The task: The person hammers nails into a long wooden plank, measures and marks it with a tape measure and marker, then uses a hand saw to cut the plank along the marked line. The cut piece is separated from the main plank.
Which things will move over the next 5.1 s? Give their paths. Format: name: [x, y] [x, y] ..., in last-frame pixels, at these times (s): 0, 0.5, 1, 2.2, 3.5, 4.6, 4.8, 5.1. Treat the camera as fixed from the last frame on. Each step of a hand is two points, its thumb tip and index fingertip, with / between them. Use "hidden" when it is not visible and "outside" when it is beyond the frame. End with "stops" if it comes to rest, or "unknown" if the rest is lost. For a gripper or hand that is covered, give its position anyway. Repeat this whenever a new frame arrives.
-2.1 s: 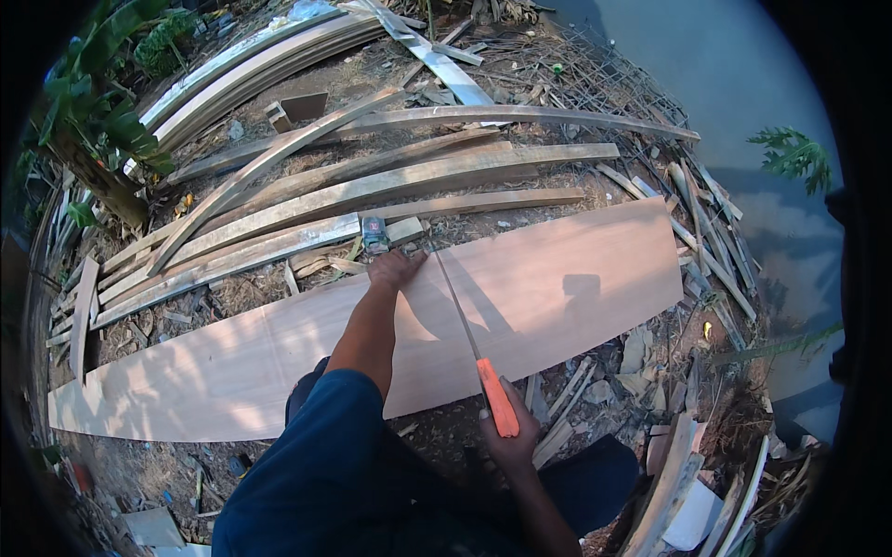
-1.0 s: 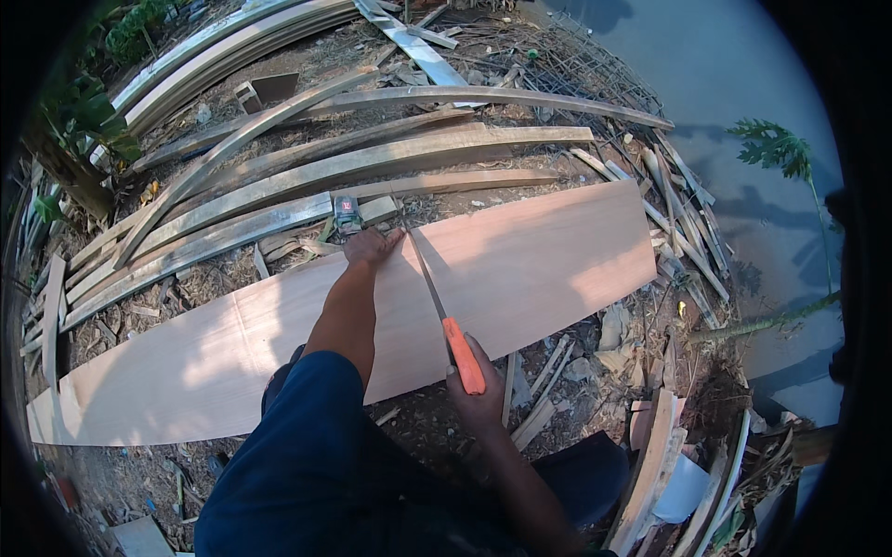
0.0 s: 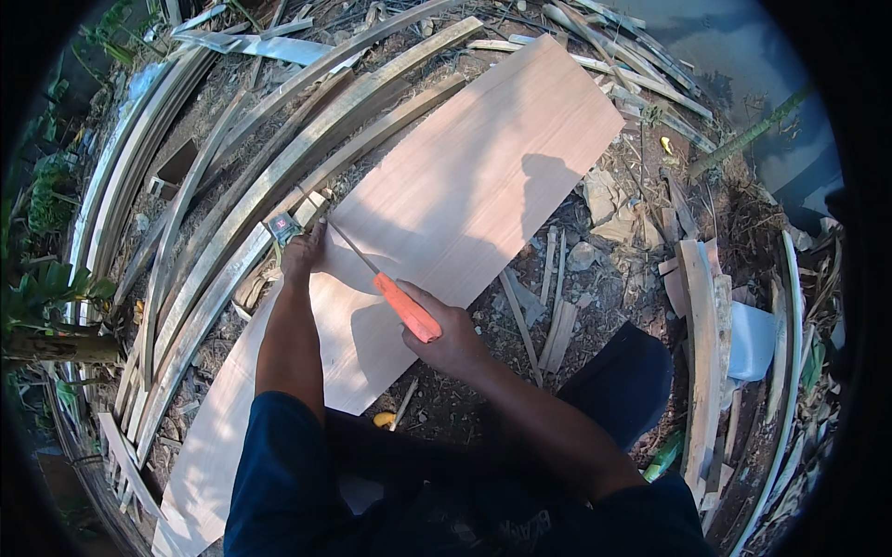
hand saw with orange handle: [372, 269] [384, 285] [412, 313] [383, 289] [413, 306] [382, 282] [428, 351] [395, 288]
left hand: [325, 220]/[305, 242] [329, 222]/[311, 243] [331, 219]/[320, 241] [334, 215]/[323, 232] [335, 216]/[329, 232] [335, 215]/[325, 231] stops
right hand: [410, 337]/[404, 284] [431, 343]/[422, 294] [449, 355]/[438, 309] [428, 330]/[418, 293] [455, 343]/[445, 305] [436, 329]/[427, 294] [465, 382]/[449, 344] [454, 337]/[445, 301]

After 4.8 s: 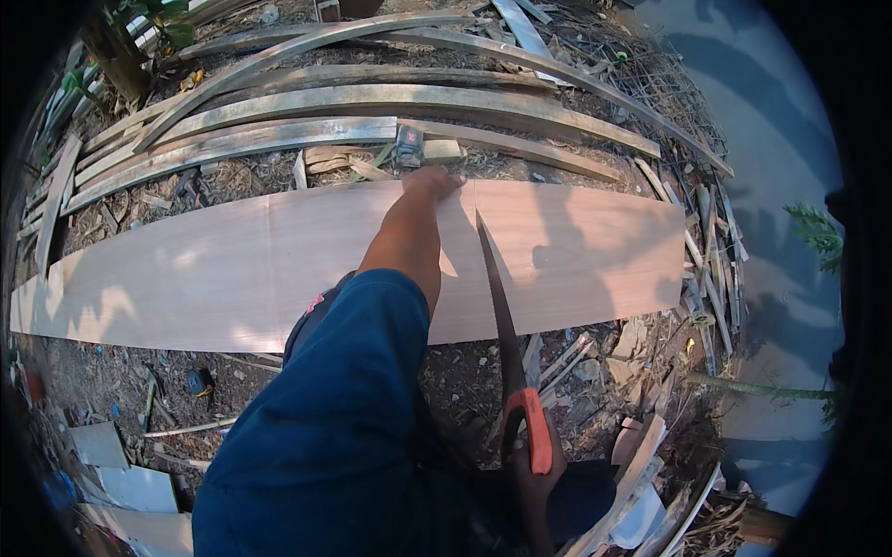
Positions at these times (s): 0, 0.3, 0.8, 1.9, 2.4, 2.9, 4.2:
hand saw with orange handle: [511, 362] [503, 286] [511, 348] [469, 271] [488, 342] [484, 311] [482, 312]
right hand: [522, 407]/[536, 370] [518, 363]/[531, 330] [520, 389]/[534, 356] [478, 329]/[501, 300] [505, 397]/[533, 359] [498, 381]/[521, 347] [501, 391]/[524, 358]

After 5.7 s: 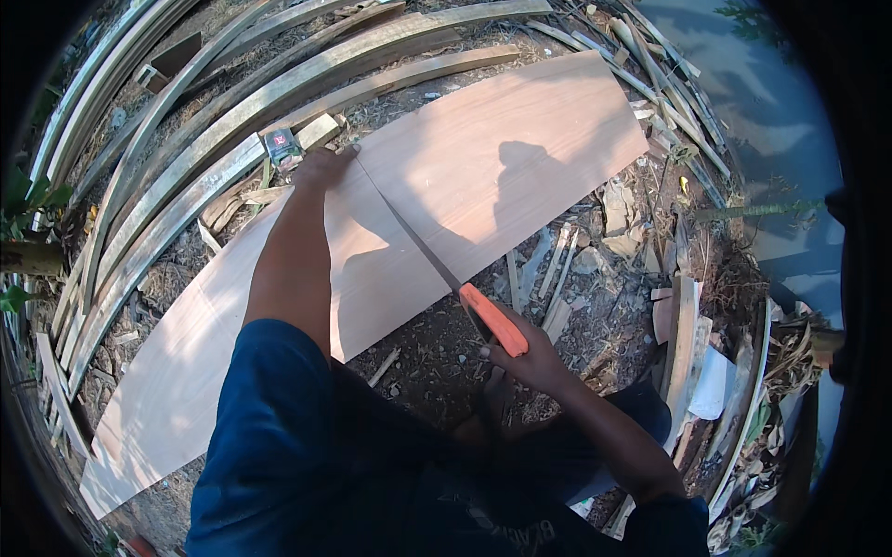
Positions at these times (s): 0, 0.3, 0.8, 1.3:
left hand: [358, 149]/[329, 162] [362, 149]/[340, 160] [370, 149]/[347, 160] [373, 145]/[347, 153]
right hand: [482, 357]/[488, 302] [520, 376]/[521, 307] [616, 504]/[619, 505] [619, 508]/[632, 489]

